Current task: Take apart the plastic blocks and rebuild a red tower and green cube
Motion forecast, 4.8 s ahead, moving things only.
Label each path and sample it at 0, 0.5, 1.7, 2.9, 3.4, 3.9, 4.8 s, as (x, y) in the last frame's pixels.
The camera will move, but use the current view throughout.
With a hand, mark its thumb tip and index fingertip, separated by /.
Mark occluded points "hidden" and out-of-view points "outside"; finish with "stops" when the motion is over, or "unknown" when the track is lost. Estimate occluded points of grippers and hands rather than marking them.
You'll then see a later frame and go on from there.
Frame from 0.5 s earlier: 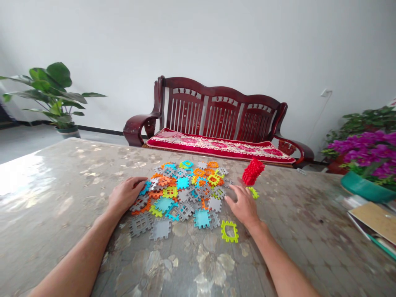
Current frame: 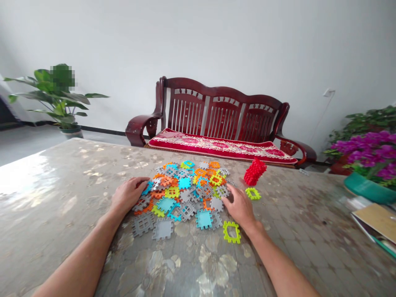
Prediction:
green grid piece: (218, 192) (218, 193) (232, 192) (252, 191) (250, 191) (253, 191) (253, 191)
right hand: (225, 196)/(226, 185) (225, 198)/(218, 194) (230, 195)/(235, 183) (250, 194)/(261, 184) (246, 192)/(248, 182) (221, 187)/(219, 174) (218, 191)/(215, 177)

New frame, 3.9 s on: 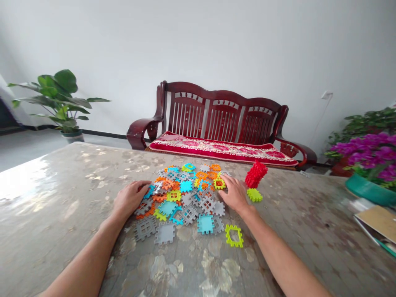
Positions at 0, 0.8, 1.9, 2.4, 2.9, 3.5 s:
green square frame piece: (234, 236) (234, 236) (234, 236) (234, 236) (234, 236) (234, 208)
green arch window piece: (219, 183) (216, 188) (254, 192) stops
right hand: (222, 190)/(220, 176) (219, 194)/(216, 180) (252, 196)/(261, 188) (252, 197)/(261, 189) (232, 213)/(230, 207) (236, 216)/(230, 204)

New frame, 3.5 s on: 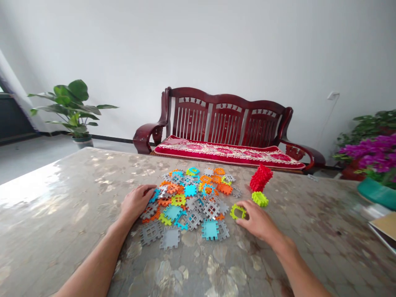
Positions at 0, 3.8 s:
right hand: (241, 221)/(236, 209) (253, 196)/(253, 188)

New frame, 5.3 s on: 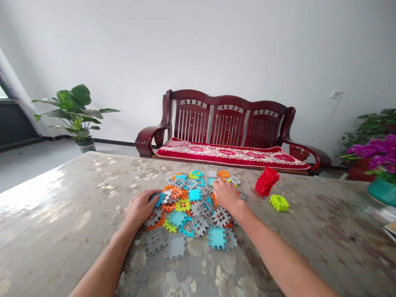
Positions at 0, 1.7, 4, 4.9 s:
green toothed tile: hidden (239, 196) (276, 199) (280, 201)
right hand: (217, 189)/(214, 187) (238, 202)/(242, 190) (273, 195)/(275, 190) (233, 182)/(236, 174)

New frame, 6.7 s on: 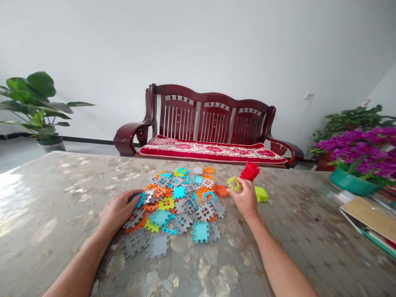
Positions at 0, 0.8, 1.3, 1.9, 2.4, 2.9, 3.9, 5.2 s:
green round-hole piece: (234, 184) (259, 191) (259, 191) (258, 190) (258, 192) (258, 192) (258, 192) hidden
green solid tile: (180, 173) (180, 173) (180, 173) (180, 173) (180, 173) (177, 173) (207, 195) (259, 189)
right hand: (230, 188)/(235, 178) (255, 191)/(267, 185) (255, 195)/(268, 186) (254, 194)/(267, 185) (217, 185)/(214, 179) (180, 174)/(172, 169) (218, 194)/(210, 192) (260, 188)/(270, 183)

